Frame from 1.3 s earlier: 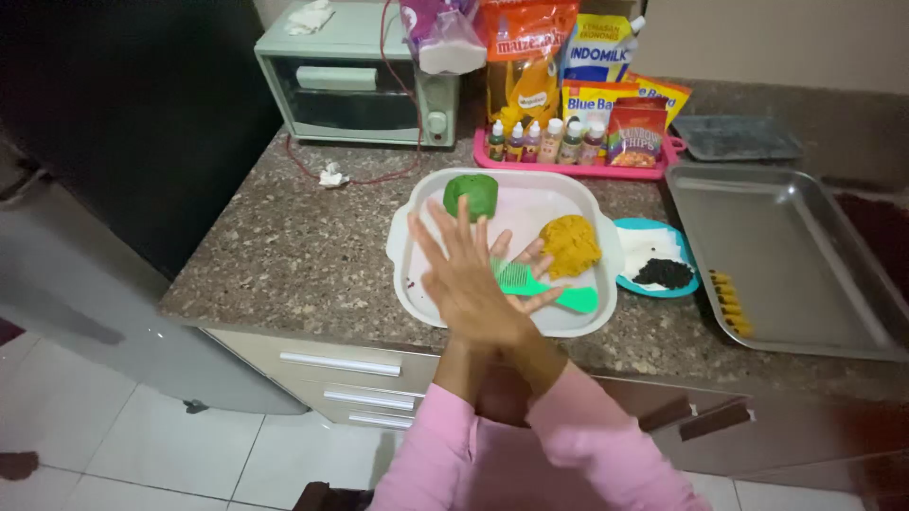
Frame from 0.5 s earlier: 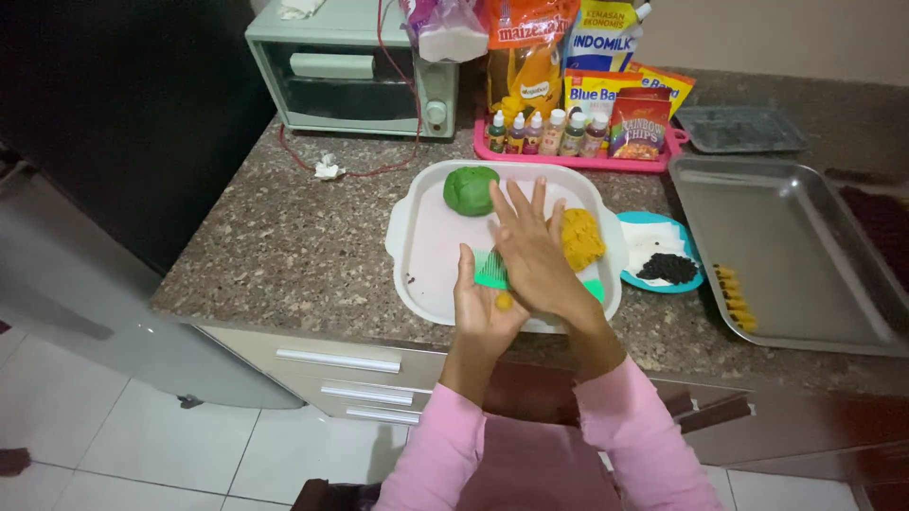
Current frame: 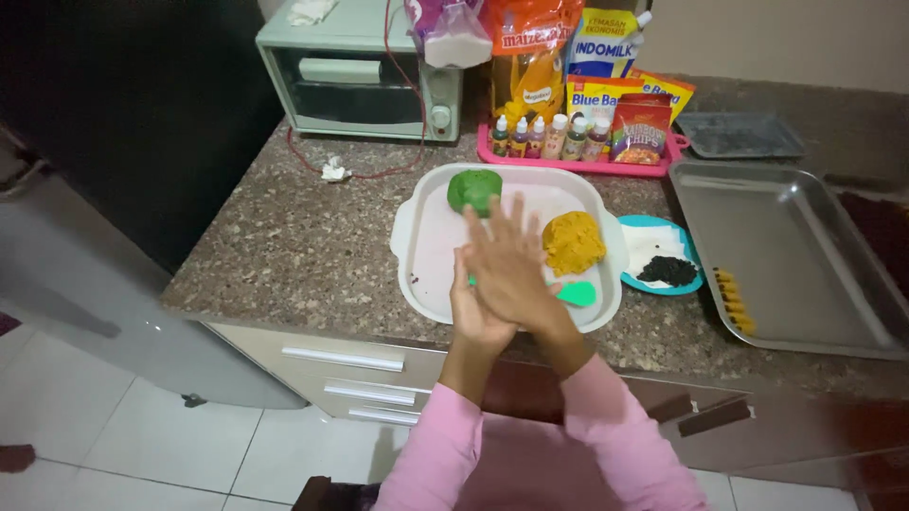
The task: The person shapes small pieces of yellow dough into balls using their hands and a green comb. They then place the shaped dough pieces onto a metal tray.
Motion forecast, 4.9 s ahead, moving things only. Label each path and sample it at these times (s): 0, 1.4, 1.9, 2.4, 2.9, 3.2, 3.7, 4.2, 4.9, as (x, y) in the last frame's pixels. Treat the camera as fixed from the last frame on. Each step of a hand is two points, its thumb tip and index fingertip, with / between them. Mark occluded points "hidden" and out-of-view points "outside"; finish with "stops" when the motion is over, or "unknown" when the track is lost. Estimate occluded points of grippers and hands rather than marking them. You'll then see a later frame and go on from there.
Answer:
green plastic comb: (562, 292) (498, 276) (559, 297) (488, 276) (565, 296) (506, 284) (521, 283) (506, 285) (524, 286)
small yellow dough piece: hidden (499, 300) (495, 301) (491, 301) (495, 291) (497, 284) (501, 273) (502, 284) (507, 273)
left hand: (447, 229)/(499, 210) (456, 245)/(508, 229) (450, 244)/(501, 226) (452, 248)/(505, 228) (455, 239)/(519, 221) (487, 249)/(528, 239) (487, 251)/(512, 234) (481, 251)/(519, 238) (495, 247)/(535, 241)
right hand: (494, 227)/(489, 186) (506, 247)/(505, 206) (472, 276)/(479, 227) (500, 258)/(505, 217) (484, 229)/(493, 194) (495, 206)/(500, 181) (494, 283)/(495, 264) (506, 255)/(505, 243) (498, 203)/(502, 196)

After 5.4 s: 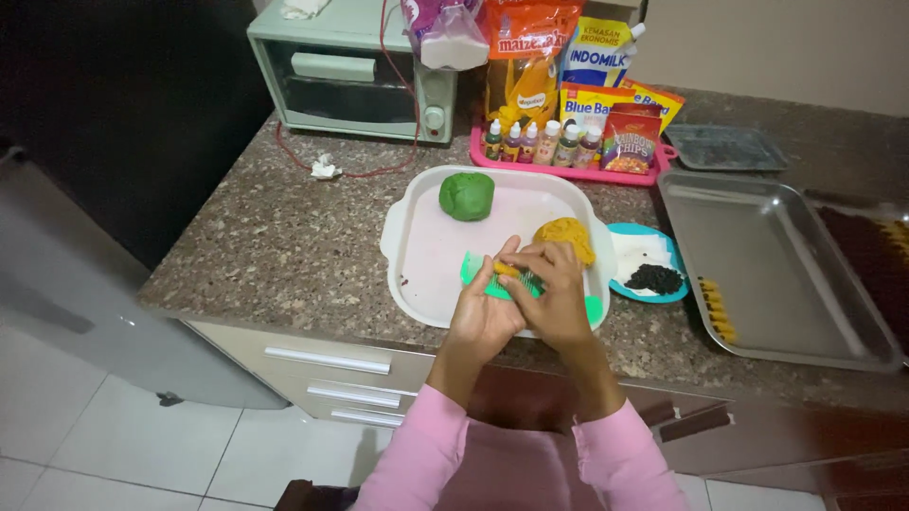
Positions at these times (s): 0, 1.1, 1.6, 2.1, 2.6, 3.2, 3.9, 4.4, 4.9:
green plastic comb: (520, 287) (515, 286) (523, 288) (563, 288) (566, 291) (551, 288) (556, 287) (561, 292) (563, 291)
small yellow dough piece: (506, 268) (502, 274) (499, 274) (536, 271) stops
left hand: (489, 257)/(514, 241) (488, 255)/(519, 243) (485, 252)/(516, 242) (518, 249)/(553, 237) stops
right hand: (501, 280)/(502, 259) (525, 275)/(527, 256) (606, 273)/(594, 263) (674, 275)/(668, 269) (668, 276)/(665, 274) (569, 268)/(568, 263) (534, 275)/(536, 269) (614, 252)/(612, 243) (671, 287)/(672, 287)

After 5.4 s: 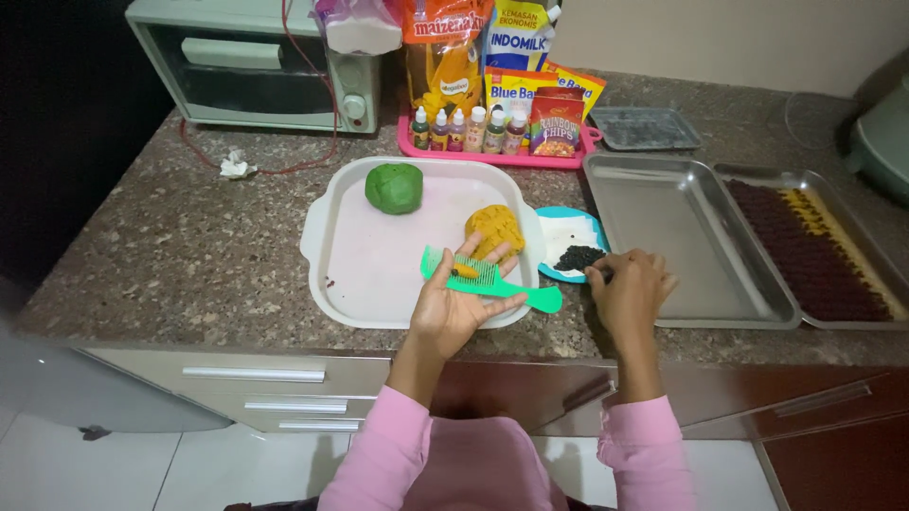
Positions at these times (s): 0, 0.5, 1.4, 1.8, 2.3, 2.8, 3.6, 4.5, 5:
green plastic comb: (491, 282) (491, 284) (488, 280) (490, 282) (484, 281) (466, 283) (487, 283) stops
right hand: (590, 272)/(596, 275) (603, 263)/(603, 264) (577, 255)/(577, 254) (582, 257)/(581, 255) (497, 255)/(500, 252) (459, 262)/(459, 259) (455, 276)/(452, 267) (445, 276)/(449, 279) (447, 274)/(447, 263)

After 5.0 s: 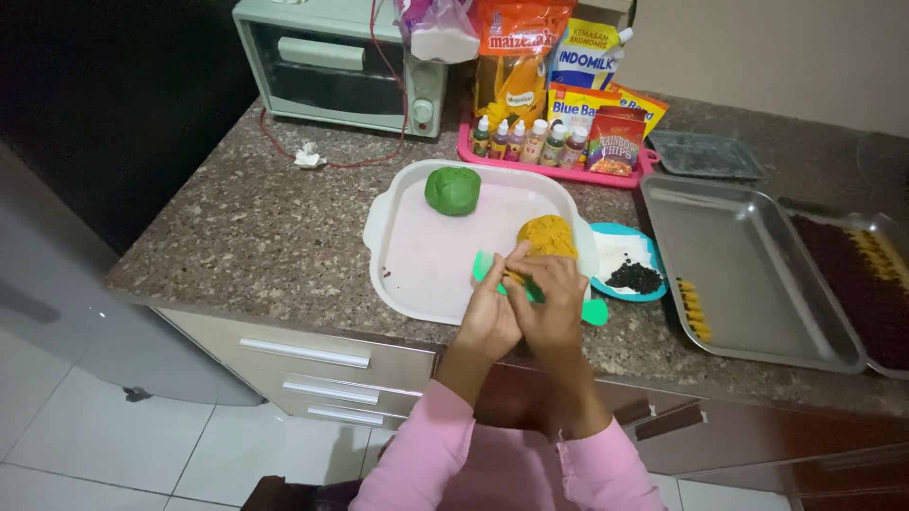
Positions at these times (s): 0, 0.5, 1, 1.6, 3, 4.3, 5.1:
right hand: (507, 276)/(509, 265) (546, 252)/(542, 232) (550, 252)/(546, 245) (520, 274)/(520, 259) (511, 285)/(514, 287) (514, 275)/(510, 267) (512, 279)/(516, 274)

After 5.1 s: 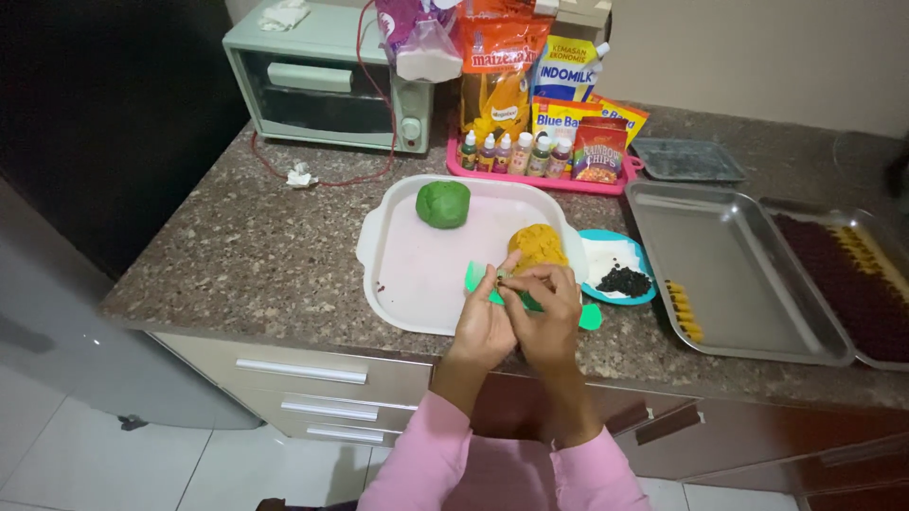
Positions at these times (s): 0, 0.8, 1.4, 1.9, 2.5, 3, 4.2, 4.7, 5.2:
green plastic comb: (530, 298) (527, 297) (528, 297) (545, 298) (580, 301) (584, 299) stops
small yellow dough piece: (506, 281) (504, 280) (506, 285) (525, 279) (683, 257) (668, 271) stops
left hand: (493, 265)/(515, 251) (490, 264)/(514, 252) (491, 264)/(513, 249) (503, 258)/(536, 246) (538, 263)/(578, 255) (544, 259)/(581, 253) stops
right hand: (501, 289)/(504, 284) (503, 288)/(506, 287) (499, 284)/(498, 275) (524, 296)/(522, 275) (676, 259)/(678, 250) (673, 275)/(665, 266) (678, 286)/(673, 282) (682, 281)/(675, 287) (688, 275)/(678, 275)

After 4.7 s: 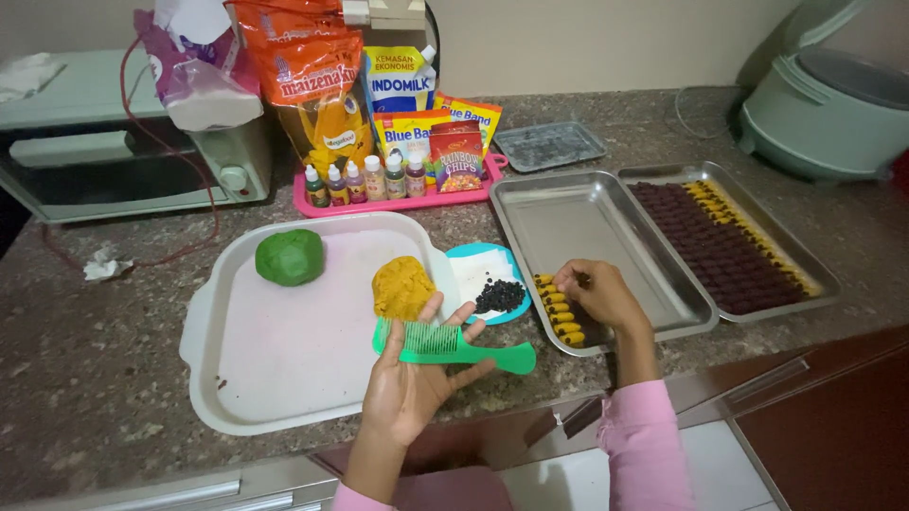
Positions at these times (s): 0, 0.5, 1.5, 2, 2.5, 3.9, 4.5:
green plastic comb: (453, 348) (454, 346) (363, 351) stops
left hand: (396, 319)/(443, 294) (397, 318)/(443, 295) (306, 328)/(341, 305) stops
right hand: (563, 282)/(558, 290) (569, 273)/(560, 276) (445, 289)/(438, 273) (415, 280)/(422, 255) (422, 271)/(424, 254) (401, 258)/(408, 247) (413, 246)/(414, 250)

